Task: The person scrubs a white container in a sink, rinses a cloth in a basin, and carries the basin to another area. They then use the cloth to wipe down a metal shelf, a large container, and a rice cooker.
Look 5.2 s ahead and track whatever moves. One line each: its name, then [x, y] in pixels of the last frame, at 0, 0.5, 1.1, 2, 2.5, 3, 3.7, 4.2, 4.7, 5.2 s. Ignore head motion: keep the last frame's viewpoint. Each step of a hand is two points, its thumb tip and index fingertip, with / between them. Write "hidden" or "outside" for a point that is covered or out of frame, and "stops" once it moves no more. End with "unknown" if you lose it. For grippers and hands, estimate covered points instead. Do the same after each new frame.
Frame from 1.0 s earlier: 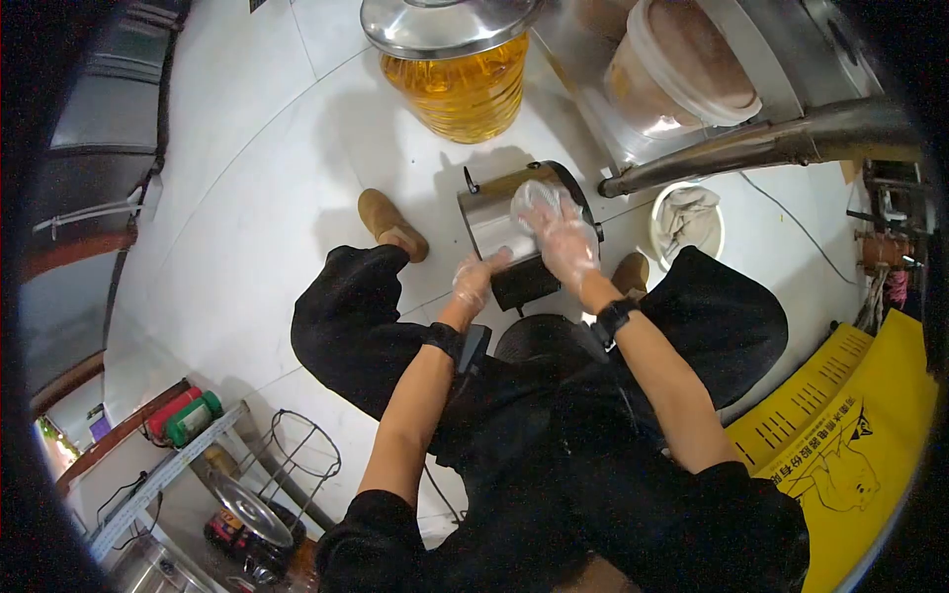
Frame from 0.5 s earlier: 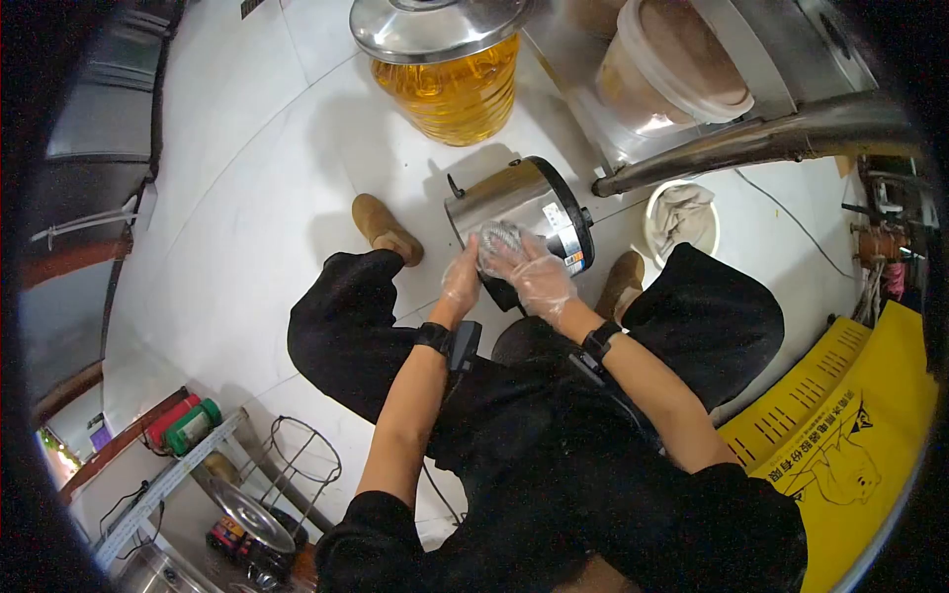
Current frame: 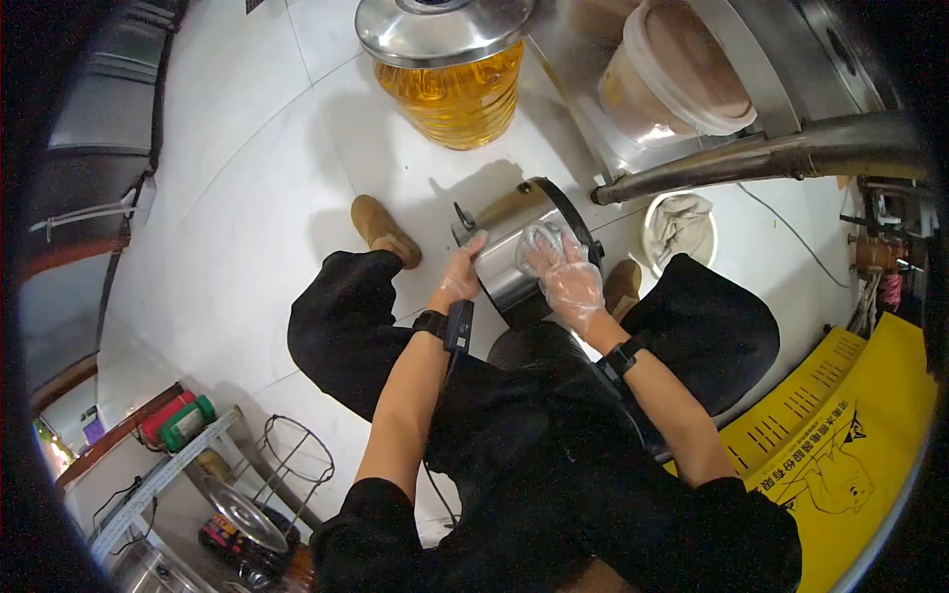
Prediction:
stainless steel rice cooker: [526, 249] [508, 226] [513, 232] [527, 261] [496, 221] [494, 215] [493, 216] [491, 218] [487, 225] [500, 242]
small grey wiping cloth: [541, 245] [521, 242] [506, 230] [510, 274] [521, 263] [510, 243] [528, 212] [498, 225] [475, 203] [526, 214]
left hand: [487, 239]/[485, 241] [497, 266]/[472, 246] [509, 277]/[495, 267] [491, 238]/[498, 245] [504, 246]/[457, 260] [503, 243]/[451, 252] [504, 241]/[452, 252] [512, 260]/[471, 255] [518, 273]/[478, 260] [487, 250]/[483, 260]
right hand: [555, 269]/[532, 245] [538, 257]/[516, 237] [517, 254]/[495, 234] [530, 292]/[502, 279] [535, 287]/[514, 262] [527, 271]/[510, 241] [534, 244]/[522, 210] [515, 245]/[488, 229] [495, 225]/[477, 215] [536, 240]/[508, 218]

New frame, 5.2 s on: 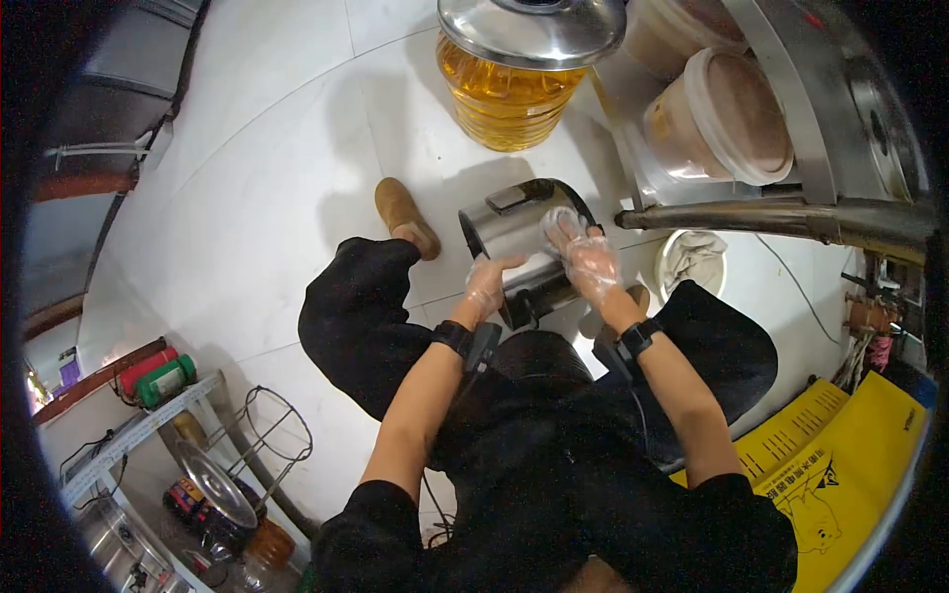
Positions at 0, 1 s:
small grey wiping cloth: [564, 227] [514, 247]
left hand: [519, 255]/[509, 264] [529, 286]/[511, 274]
right hand: [569, 253]/[546, 227] [526, 267]/[508, 252]

